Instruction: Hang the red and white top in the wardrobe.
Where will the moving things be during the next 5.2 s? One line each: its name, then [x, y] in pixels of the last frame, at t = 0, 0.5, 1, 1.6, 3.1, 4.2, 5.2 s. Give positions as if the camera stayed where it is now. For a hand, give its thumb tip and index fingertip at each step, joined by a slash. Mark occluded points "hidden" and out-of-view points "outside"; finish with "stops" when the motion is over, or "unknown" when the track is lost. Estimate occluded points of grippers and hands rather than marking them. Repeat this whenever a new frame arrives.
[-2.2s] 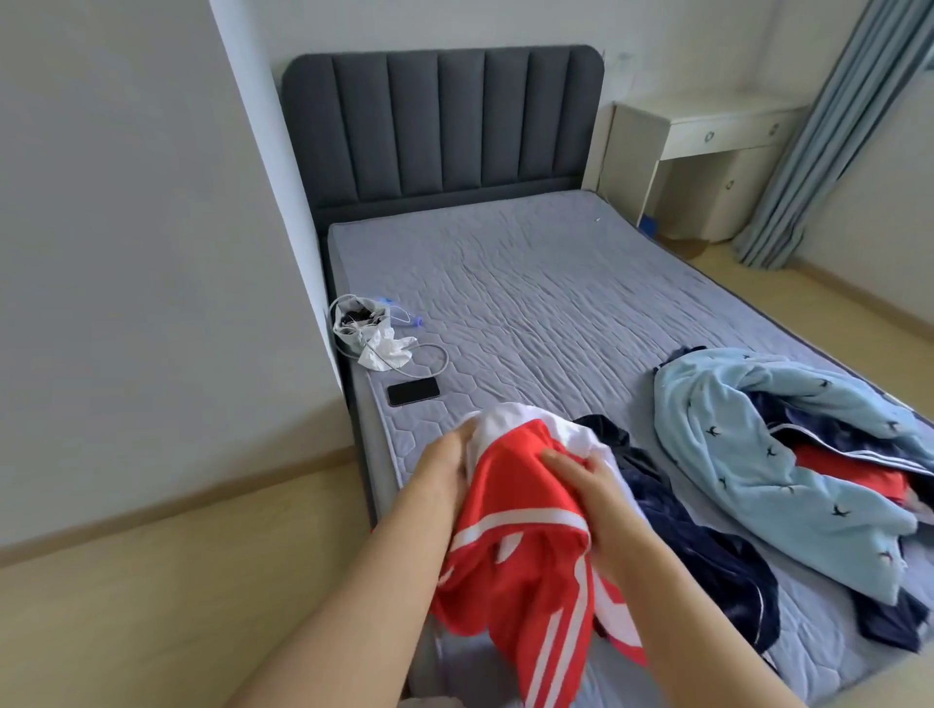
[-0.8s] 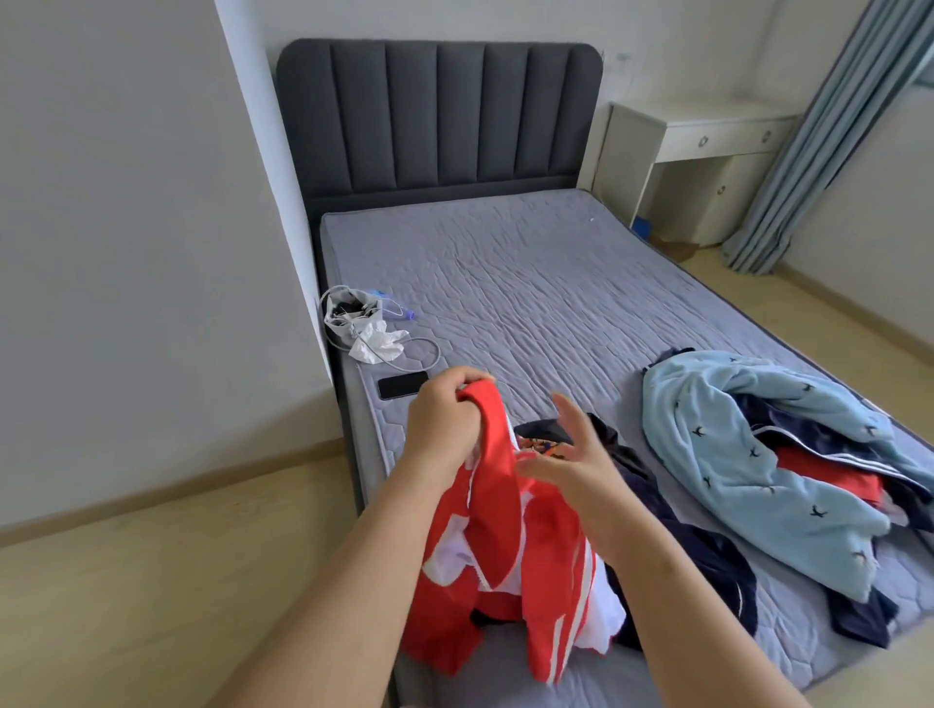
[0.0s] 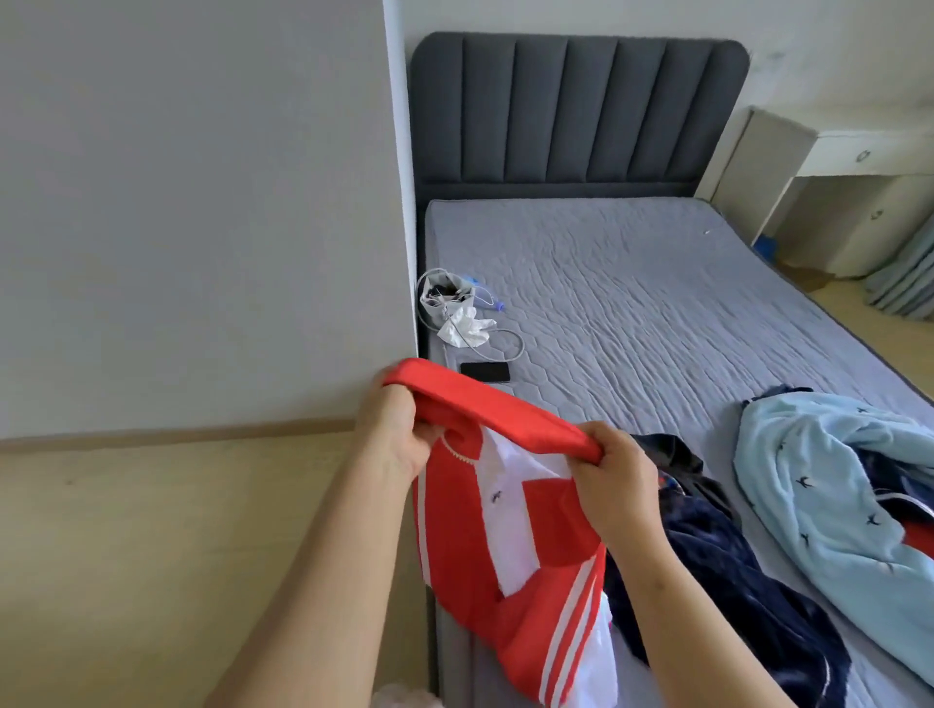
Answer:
red and white top: [511, 518] [254, 610] outside outside hidden outside outside
left hand: [414, 396]/[423, 371] outside outside unknown
right hand: [578, 451]/[558, 441] [339, 510]/[316, 513] outside outside unknown

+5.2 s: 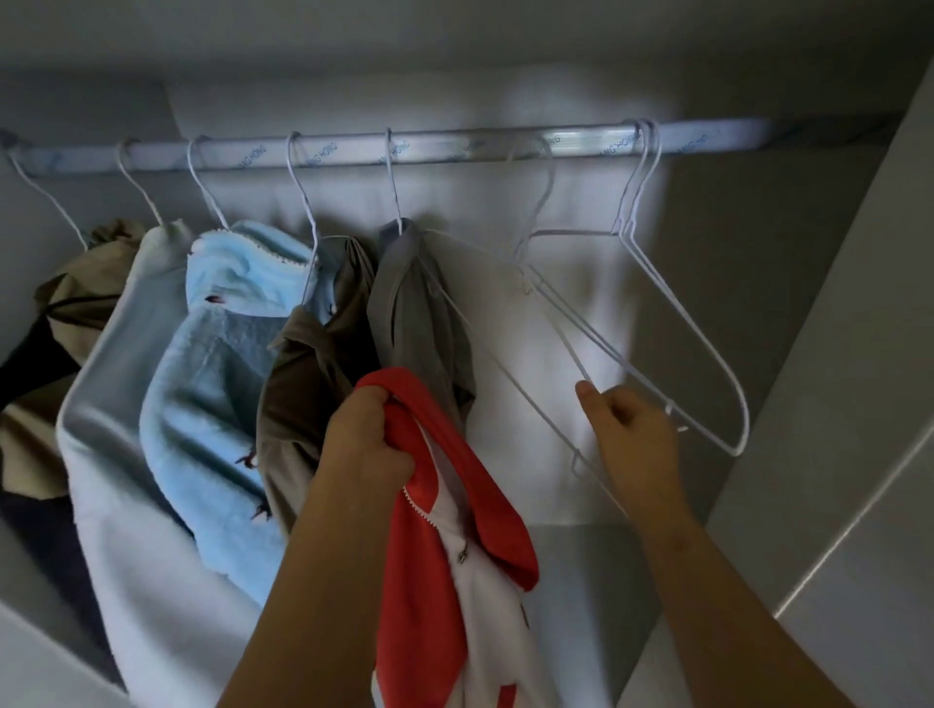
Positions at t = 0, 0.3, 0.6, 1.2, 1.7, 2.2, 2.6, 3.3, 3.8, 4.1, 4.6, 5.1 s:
red and white top: [452, 547] [385, 629] outside outside outside outside outside outside outside outside outside outside
white wire hanger: [528, 343] [526, 424] [483, 694] outside outside outside outside [204, 676] outside outside outside outside
left hand: [397, 416]/[402, 410] [331, 479]/[342, 479] [203, 585]/[228, 567] [114, 702]/[121, 700] outside [47, 638]/[38, 621] outside/[323, 689] [68, 672]/[108, 605] outside outside outside outside
right hand: [577, 385]/[598, 431] [530, 499]/[546, 531] [545, 606]/[514, 677] outside outside outside outside [503, 645]/[508, 684] outside outside outside [432, 649]/[393, 661]

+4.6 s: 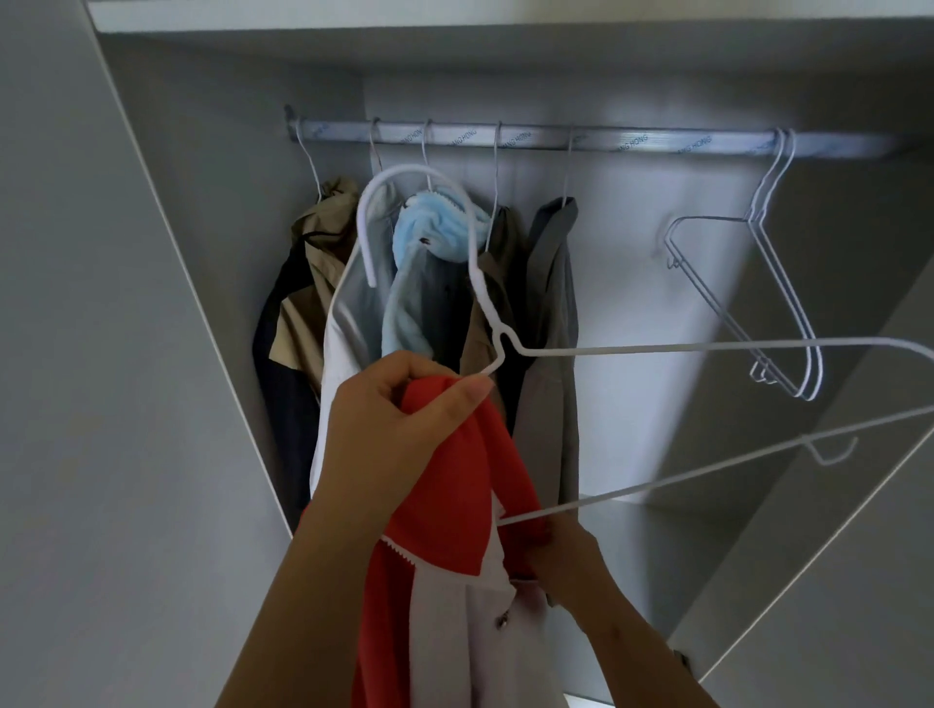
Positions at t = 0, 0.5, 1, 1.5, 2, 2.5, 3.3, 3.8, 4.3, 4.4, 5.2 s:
red and white top: [452, 555] [467, 543] [496, 552] [473, 560] [455, 565] [459, 577] [496, 576] [536, 579] [557, 600] [562, 598] [603, 624]
white wire hanger: [533, 416] [480, 421] [457, 429] [406, 442] [384, 469] [431, 482] [494, 473] [564, 457] [597, 479] [610, 485] [646, 500]
left hand: [485, 381]/[468, 379] [436, 388]/[448, 378] [401, 397]/[424, 392] [369, 375]/[360, 369] [357, 426]/[378, 426] [430, 454]/[441, 458] [526, 437]/[529, 434] [455, 429]/[458, 440] [524, 456]/[525, 477] [523, 438]/[505, 476] [543, 471]/[537, 455]
right hand: [512, 533]/[515, 533] [607, 465]/[581, 468] [718, 408]/[669, 422] [603, 502]/[602, 476] [602, 502]/[585, 486] [642, 439]/[624, 436] [536, 430]/[549, 494] [627, 417]/[615, 476] [670, 434]/[648, 485] [687, 440]/[661, 494] [736, 472]/[709, 528]

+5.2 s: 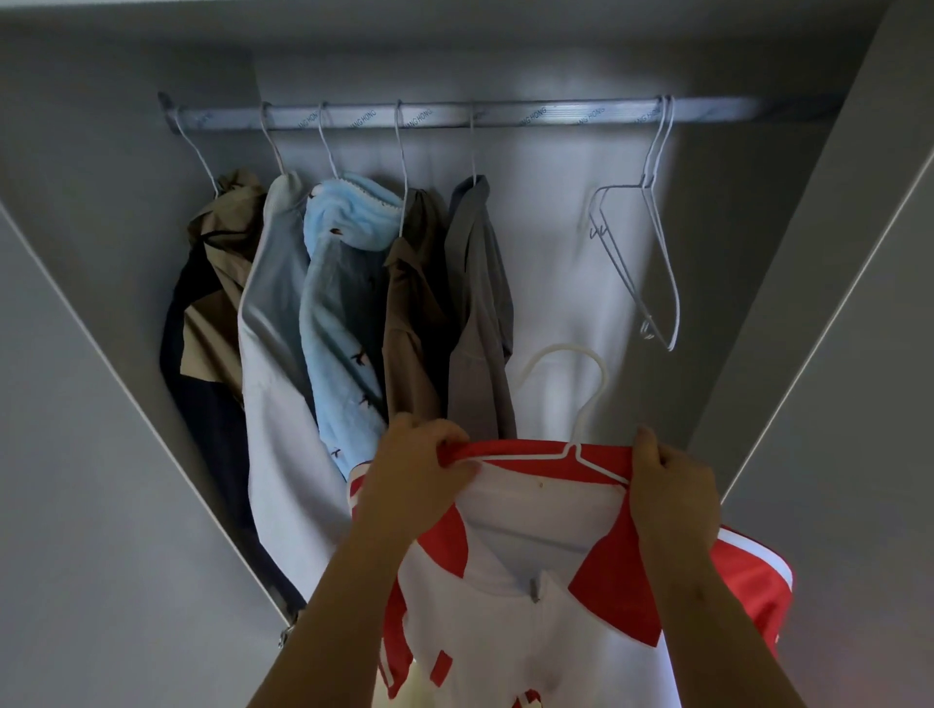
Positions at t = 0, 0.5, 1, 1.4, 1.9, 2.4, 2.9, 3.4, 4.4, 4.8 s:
red and white top: [540, 584] [525, 574] [535, 575] [555, 584] [542, 573] [607, 631] [649, 584] [576, 430] [530, 325] [515, 389]
white wire hanger: [571, 461] [553, 455] [583, 443] [613, 445] [586, 434] [650, 511] [656, 456] [586, 291] [515, 183] [517, 198]
left hand: [472, 449]/[466, 435] [392, 431]/[405, 434] [500, 433]/[510, 422] [567, 435]/[570, 427] [537, 426]/[548, 416] [559, 452]/[575, 453] [557, 419]/[566, 423] [493, 276]/[501, 274] [480, 238]/[484, 227] [478, 282]/[482, 271]
right hand: [647, 424]/[629, 478] [624, 420]/[601, 470] [632, 400]/[609, 446] [651, 405]/[633, 453] [592, 420]/[599, 436] [621, 499]/[656, 540] [652, 476]/[633, 481] [581, 307]/[567, 308] [514, 196]/[503, 202] [529, 278]/[521, 281]

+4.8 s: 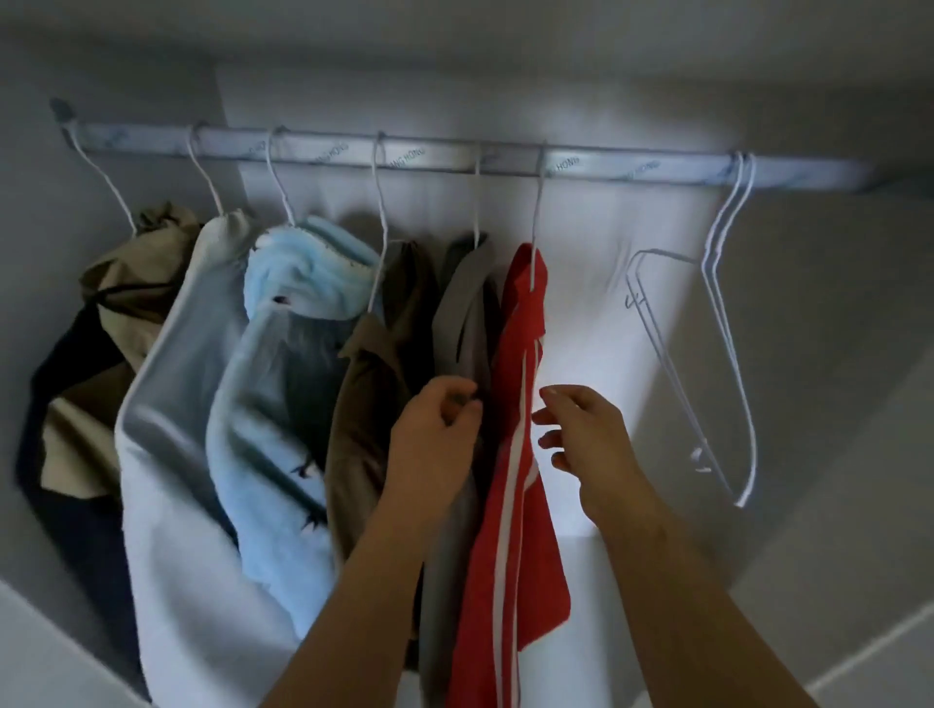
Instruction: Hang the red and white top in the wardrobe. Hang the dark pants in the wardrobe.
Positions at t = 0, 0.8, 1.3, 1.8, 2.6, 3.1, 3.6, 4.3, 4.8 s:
left hand: [474, 395]/[480, 380] outside unknown
right hand: [546, 390]/[534, 393] outside unknown

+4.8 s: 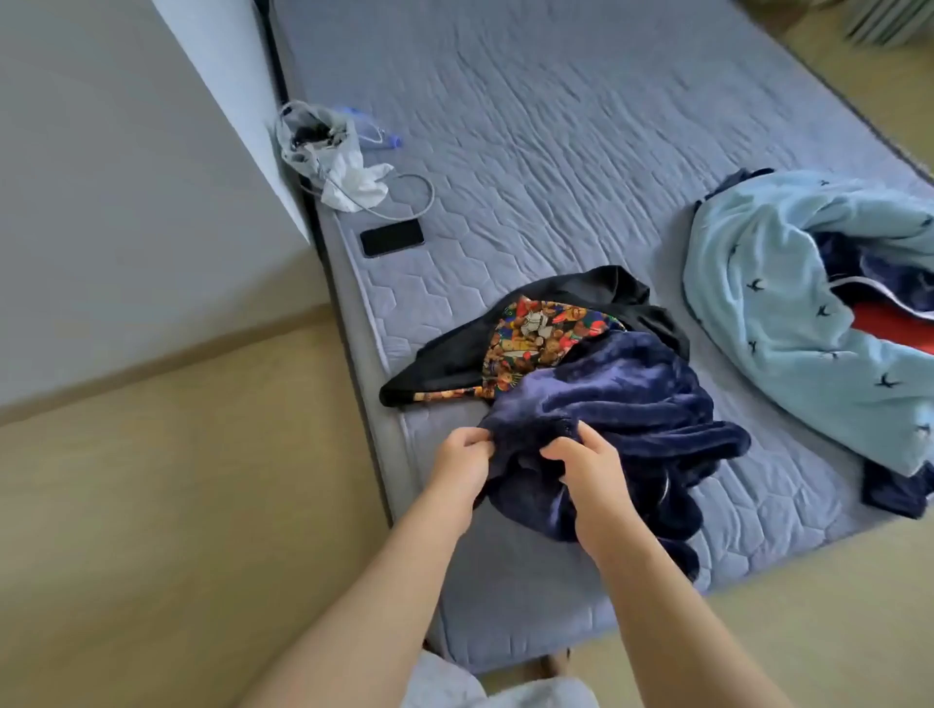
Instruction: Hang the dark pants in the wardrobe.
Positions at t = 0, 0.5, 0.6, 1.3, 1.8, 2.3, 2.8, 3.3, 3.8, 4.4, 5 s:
dark navy velvet garment: [613, 431] [491, 459] [486, 461] [553, 448] [559, 474] [555, 382] [537, 476] [526, 468] [285, 516] outside outside
left hand: [486, 444]/[500, 440] [372, 419]/[363, 391] [353, 404]/[339, 361] [541, 391]/[429, 285] [509, 313]/[490, 319] unknown
right hand: [543, 455]/[536, 443] [480, 450]/[470, 434] [500, 445]/[503, 427] [628, 426]/[634, 409] [620, 427]/[637, 274] unknown

